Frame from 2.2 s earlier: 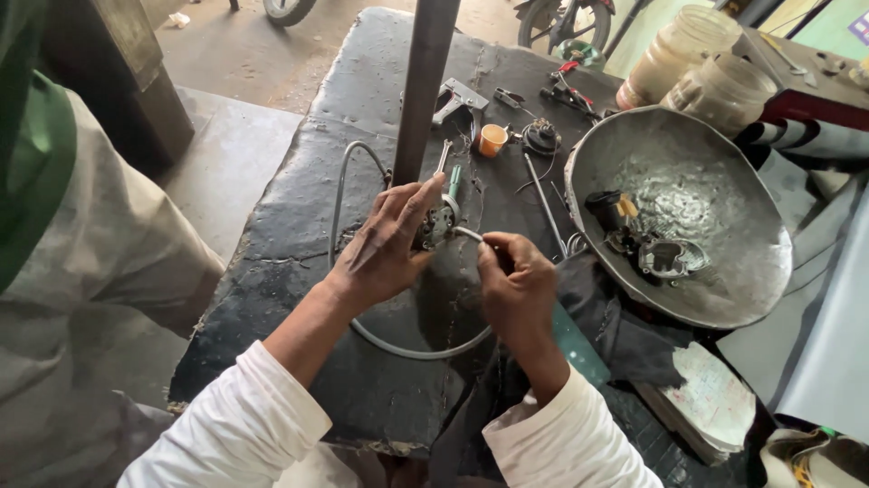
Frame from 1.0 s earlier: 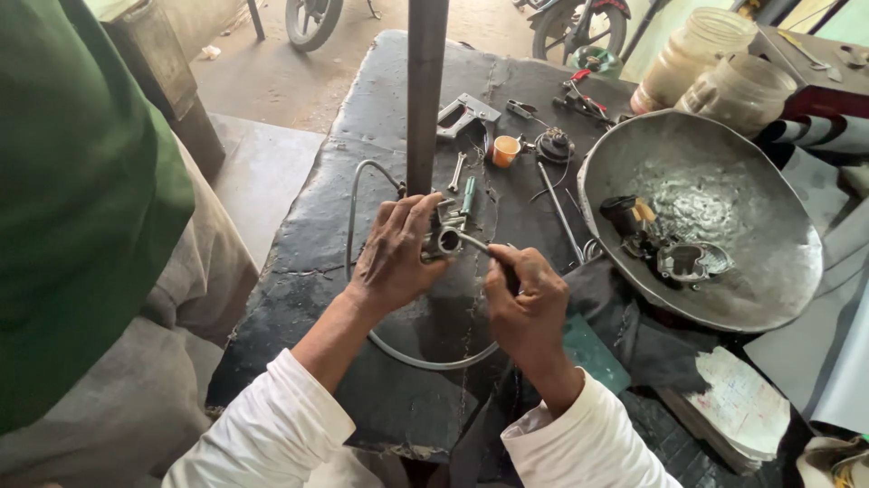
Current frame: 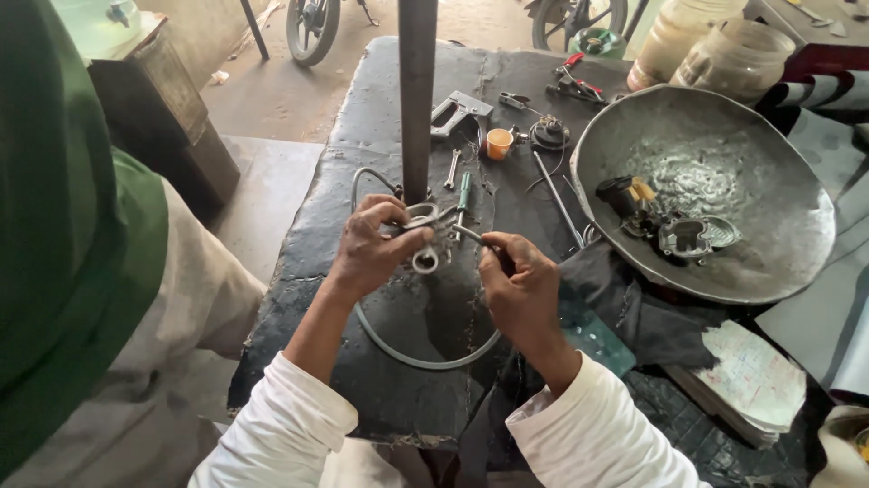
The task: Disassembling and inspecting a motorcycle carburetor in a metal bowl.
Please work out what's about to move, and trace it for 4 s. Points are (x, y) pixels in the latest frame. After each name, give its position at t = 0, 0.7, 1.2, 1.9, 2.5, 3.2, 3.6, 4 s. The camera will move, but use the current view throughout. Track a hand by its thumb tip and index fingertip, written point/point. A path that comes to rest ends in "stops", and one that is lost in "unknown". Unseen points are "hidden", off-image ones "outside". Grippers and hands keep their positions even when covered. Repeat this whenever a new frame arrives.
metal carburetor body: (418, 233) (427, 227) (436, 239) (426, 232) (432, 232) (424, 224) (430, 223) (422, 215)
grey air pump hose: (403, 358) (405, 352) (407, 351) (416, 330) stops
left hand: (428, 236)/(408, 228) (443, 256)/(420, 196) (440, 267)/(434, 209) (430, 259)/(421, 204) (438, 260)/(422, 209) (436, 253)/(410, 204) (442, 253)/(412, 209) (434, 244)/(402, 202)
right hand: (485, 250)/(484, 237) (489, 247)/(488, 234) (478, 257)/(479, 246) (480, 252)/(489, 244) (468, 266)/(475, 254) (469, 262)/(474, 253) (440, 277)/(446, 254) (447, 274)/(454, 261)

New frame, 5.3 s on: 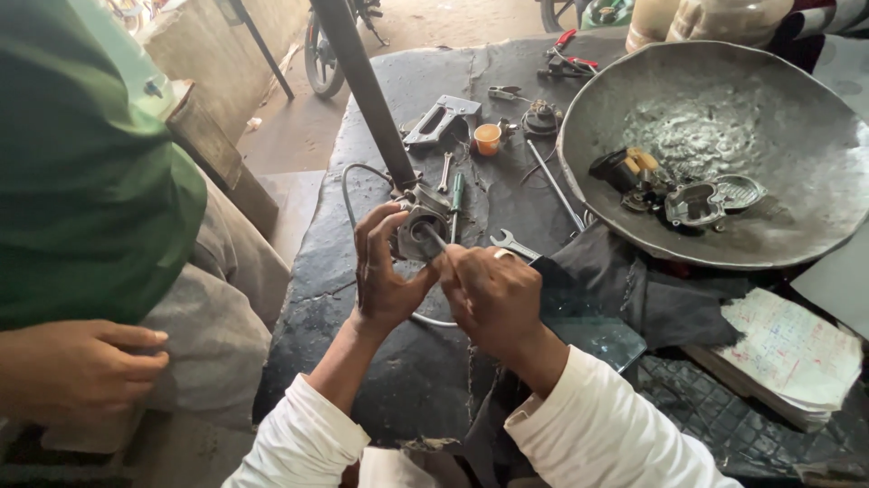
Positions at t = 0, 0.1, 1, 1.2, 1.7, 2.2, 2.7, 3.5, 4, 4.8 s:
metal carburetor body: (422, 226) (423, 227) (369, 211) (374, 213) (396, 225) (407, 231) (422, 237) (424, 231) (422, 231) (411, 228)
grey air pump hose: (425, 320) (427, 323) (444, 316) (439, 312) (435, 319) (428, 322) (434, 323) (430, 330) (432, 339) (430, 341)
left hand: (440, 256)/(401, 214) (441, 256)/(400, 213) (310, 205)/(343, 189) (330, 192)/(357, 187) (352, 200)/(383, 193) (371, 213)/(405, 209) (396, 214)/(416, 218) (407, 215)/(419, 215) (410, 210)/(414, 214) (408, 213)/(409, 213)
right hand: (441, 265)/(447, 255) (437, 273)/(441, 267) (508, 229)/(506, 211) (500, 231)/(498, 212) (481, 252)/(473, 231) (461, 264)/(462, 241) (462, 266)/(463, 248) (463, 257)/(461, 246) (462, 265)/(454, 258) (472, 252)/(463, 245)

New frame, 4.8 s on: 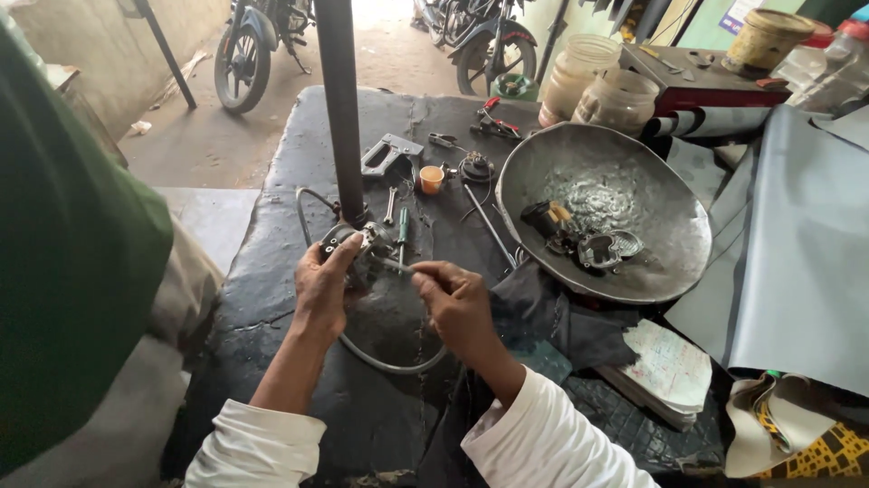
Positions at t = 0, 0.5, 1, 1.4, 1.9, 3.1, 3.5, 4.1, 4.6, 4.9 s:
grey air pump hose: (373, 362) (372, 368) (372, 353) (372, 359) (370, 373) (359, 387) (360, 392) (353, 403) (355, 414) (369, 368)
left hand: (354, 239)/(351, 240) (375, 251)/(358, 234) (376, 247)/(348, 228) (367, 251)/(341, 223) (369, 248)/(356, 238) (322, 226)/(349, 238) (342, 229)/(357, 234) (326, 235)/(346, 239) (316, 226)/(333, 228) (300, 215)/(343, 222)
right hand: (418, 278)/(408, 272) (407, 288)/(396, 283) (417, 279)/(412, 264) (416, 279)/(409, 268) (406, 288)/(394, 280) (410, 282)/(408, 265) (402, 290)/(399, 279) (405, 296)/(401, 280) (392, 333)/(383, 324) (438, 276)/(436, 240)

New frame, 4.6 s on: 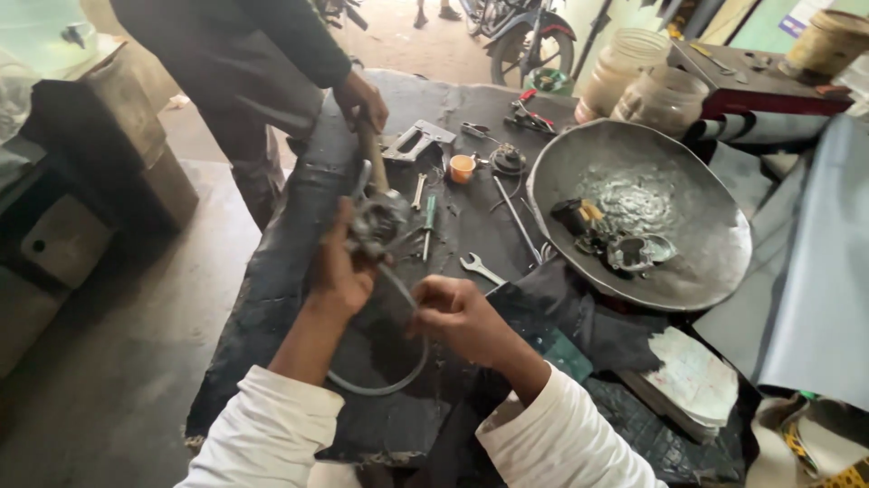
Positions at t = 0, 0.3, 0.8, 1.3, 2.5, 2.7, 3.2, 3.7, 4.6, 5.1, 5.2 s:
metal carburetor body: (375, 226) (375, 234) (351, 217) (372, 228) (376, 234) (399, 256) (388, 259) (386, 242) (171, 287) (195, 299) (207, 299)
grey air pump hose: (373, 392) (391, 348) (458, 258) (481, 315) (372, 160) stops
large metal bowl: (638, 216) (638, 216) (638, 216) (638, 216) (638, 216) (638, 216) (641, 210) (640, 212) (396, 377) (415, 386) (415, 386)
black smartphone: (554, 346) (554, 346) (554, 346) (554, 346) (554, 346) (554, 346) (554, 346) (554, 346) (554, 346) (574, 402) (567, 392)
left hand: (351, 204)/(366, 208) (339, 190)/(380, 202) (312, 190)/(343, 198) (336, 199)/(366, 198) (340, 209)/(352, 211) (378, 216)/(384, 213) (374, 227)/(382, 231) (363, 212)/(372, 222) (113, 308)/(149, 272) (135, 301)/(163, 279) (144, 302)/(169, 284)
right hand: (417, 317)/(409, 307) (469, 264)/(469, 228) (590, 211)/(606, 211) (533, 234)/(545, 208) (718, 120)/(717, 114) (720, 229)/(717, 233) (724, 286)/(729, 310) (693, 277)/(689, 275) (490, 381)/(479, 366) (537, 346)/(575, 306) (526, 344)/(560, 313)

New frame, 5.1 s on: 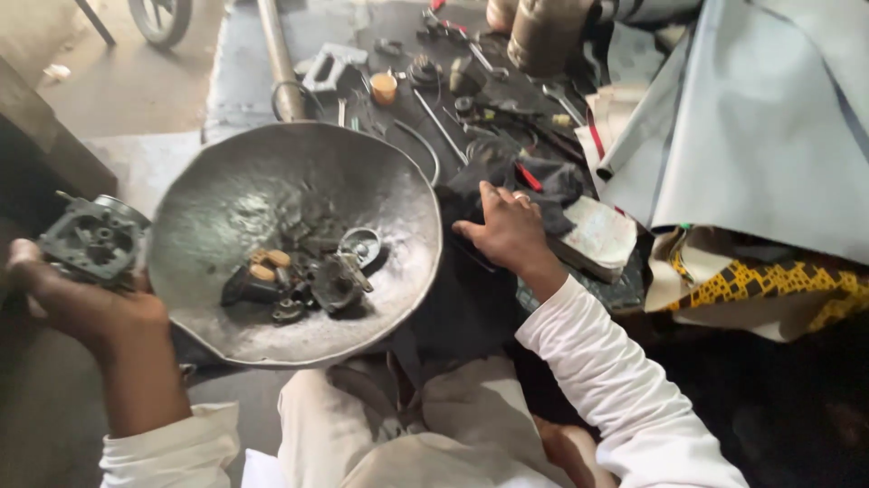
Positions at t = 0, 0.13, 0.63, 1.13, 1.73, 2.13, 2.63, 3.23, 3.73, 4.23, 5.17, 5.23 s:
metal carburetor body: (95, 241) (106, 237) (111, 237) (154, 196) (134, 205) (129, 212) (141, 186) (147, 294) (151, 294) (150, 297) (329, 204) (334, 207)
black smartphone: (482, 255) (478, 249) (542, 195) (461, 323) outside outside outside hidden hidden hidden hidden hidden
carburetor float bowl cover: (334, 285) (334, 285) (334, 285) (334, 285) (334, 285) (334, 285) (334, 285) (325, 246) (333, 179) (343, 186) stops
small flat metal bracket: hidden hidden hidden hidden hidden hidden hidden hidden (357, 234) (361, 226) (485, 249) (483, 255)
left hand: (21, 249)/(50, 226) (29, 245)/(58, 228) (52, 245)/(81, 230) (83, 200)/(111, 196) (61, 206)/(86, 202) (64, 212)/(86, 203) (73, 198)/(80, 185) (85, 309)/(101, 289) (89, 310)/(108, 281) (87, 308)/(106, 282) (345, 171)/(295, 183) (341, 176)/(290, 177)
right hand: (458, 227)/(487, 184) (448, 228)/(477, 195) (543, 193)/(538, 182) unknown

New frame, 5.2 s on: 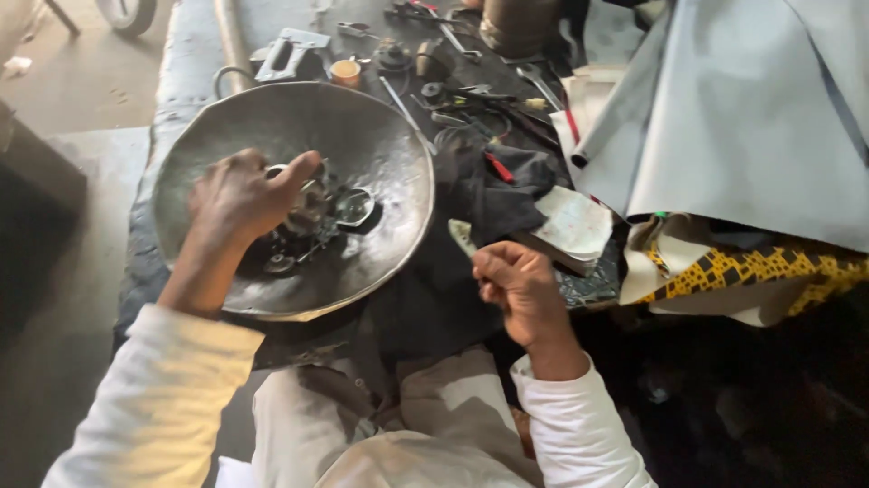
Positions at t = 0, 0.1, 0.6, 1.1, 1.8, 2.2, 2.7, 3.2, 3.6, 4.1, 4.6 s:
small flat metal bracket: (463, 239) (461, 244) (430, 263) (409, 275) (417, 276) (444, 267) (479, 255) (469, 252) (465, 249) (460, 245) (475, 249)
dark grey rag: (492, 187) (492, 187) (492, 187) (513, 185) (487, 194) (493, 227) (493, 230) (486, 234) (483, 250) (483, 237) (482, 253)
left hand: (314, 161)/(266, 176) (309, 167)/(258, 170) (430, 268)/(448, 270) (419, 292)/(428, 277) (422, 293)/(434, 285) (470, 286)/(486, 281) (476, 279)/(485, 278) (465, 274)/(474, 273) (468, 260)/(465, 257) (448, 220)/(459, 230) (463, 243)/(477, 240)
right hand: (481, 254)/(480, 259) (478, 262)/(477, 267) (488, 259)/(485, 259) (542, 143)/(543, 152) (477, 230)/(492, 243) (494, 278)/(492, 248) (487, 256)/(485, 266) (483, 256)/(473, 259) (482, 258)/(479, 255) (476, 276)/(461, 276) (485, 263)/(462, 252)

